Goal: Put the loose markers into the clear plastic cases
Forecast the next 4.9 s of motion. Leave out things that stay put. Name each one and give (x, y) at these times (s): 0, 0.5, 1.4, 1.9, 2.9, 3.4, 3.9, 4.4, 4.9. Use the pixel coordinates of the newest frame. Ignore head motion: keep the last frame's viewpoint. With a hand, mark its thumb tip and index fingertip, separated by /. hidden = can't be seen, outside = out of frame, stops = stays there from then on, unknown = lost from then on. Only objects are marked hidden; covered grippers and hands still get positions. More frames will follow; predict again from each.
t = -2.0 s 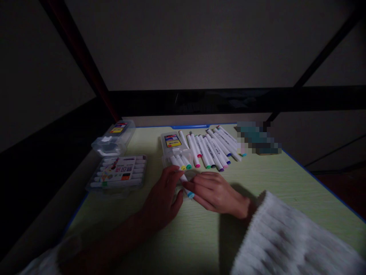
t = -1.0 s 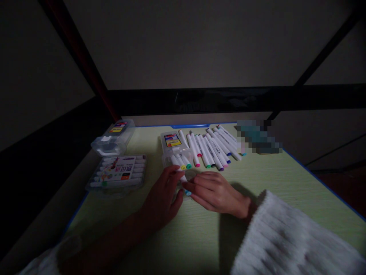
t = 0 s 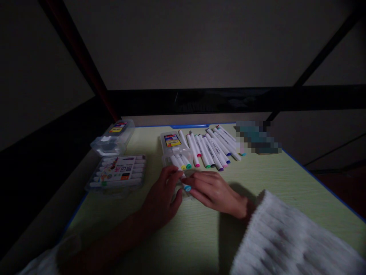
right hand: (189, 191)/(183, 187) (188, 186)/(183, 184) (188, 186)/(181, 183) (187, 186)/(182, 184) (187, 186)/(183, 187) (188, 187)/(182, 185) (188, 186)/(181, 184) (188, 185)/(182, 182) (188, 183)/(181, 179)

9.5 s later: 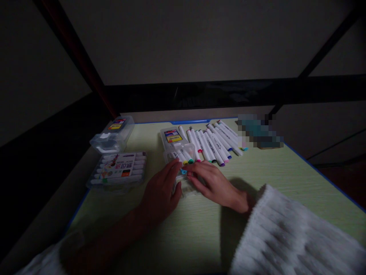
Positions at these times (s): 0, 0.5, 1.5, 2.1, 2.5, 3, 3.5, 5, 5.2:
left hand: (178, 181)/(184, 164) (178, 181)/(183, 164) (178, 182)/(183, 165) (179, 183)/(183, 164) (179, 182)/(184, 163) (179, 182)/(184, 163) (179, 183)/(184, 163) (182, 188)/(182, 196) (183, 188)/(182, 196)
right hand: (189, 178)/(182, 175) (189, 178)/(182, 174) (189, 178)/(179, 169) (189, 178)/(179, 170) (189, 178)/(178, 168) (189, 179)/(180, 171) (191, 177)/(182, 171) (206, 156)/(209, 159) (213, 151)/(216, 156)

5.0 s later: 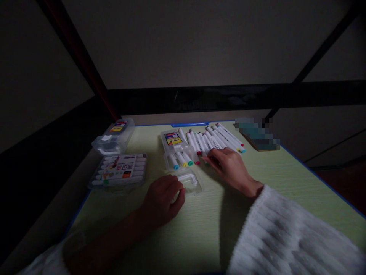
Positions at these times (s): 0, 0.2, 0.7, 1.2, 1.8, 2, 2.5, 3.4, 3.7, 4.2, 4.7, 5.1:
white marker with dark blue cap: (217, 139) (217, 139) (217, 139) (217, 139) (217, 139) (217, 139) (218, 139) (220, 137) (221, 136) (225, 134) (229, 132) (227, 136)
left hand: (182, 188)/(181, 197) (182, 188)/(182, 196) (182, 189)/(182, 197) (182, 189)/(182, 197) (183, 190)/(184, 197) (184, 190)/(184, 197) (184, 190)/(184, 198) (176, 183)/(181, 171) (177, 183)/(181, 174) (178, 184)/(181, 177) stops
right hand: (205, 158)/(208, 161) (211, 153)/(215, 158) (232, 149)/(235, 152) (239, 156)/(245, 158) (229, 149)/(231, 150) (227, 148)/(230, 150) (226, 149)/(230, 150) (230, 146)/(229, 142) (229, 144)/(229, 141) (232, 137)/(235, 137) (243, 129)/(246, 131) (236, 135)/(240, 133)

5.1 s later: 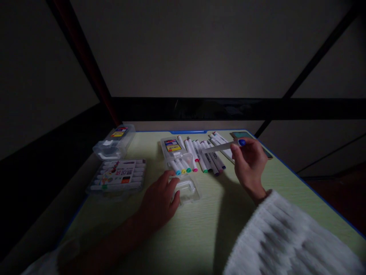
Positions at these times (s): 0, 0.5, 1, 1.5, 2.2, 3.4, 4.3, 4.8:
white marker with dark blue cap: (224, 147) (225, 154) (216, 161) (207, 161) (205, 163) (188, 177) (188, 179) (188, 180)
left hand: (175, 191)/(180, 183) (174, 191)/(179, 184) (175, 191)/(180, 184) (175, 191)/(180, 184) (175, 192)/(180, 182) (175, 191)/(179, 176) (176, 191)/(179, 172) (176, 190)/(179, 173)
right hand: (232, 145)/(236, 143) (241, 147)/(244, 148) (239, 151)/(238, 152) (230, 154)/(228, 152) (224, 161)/(214, 157) (193, 189)/(181, 176) (190, 193)/(179, 179) (189, 195)/(179, 179)

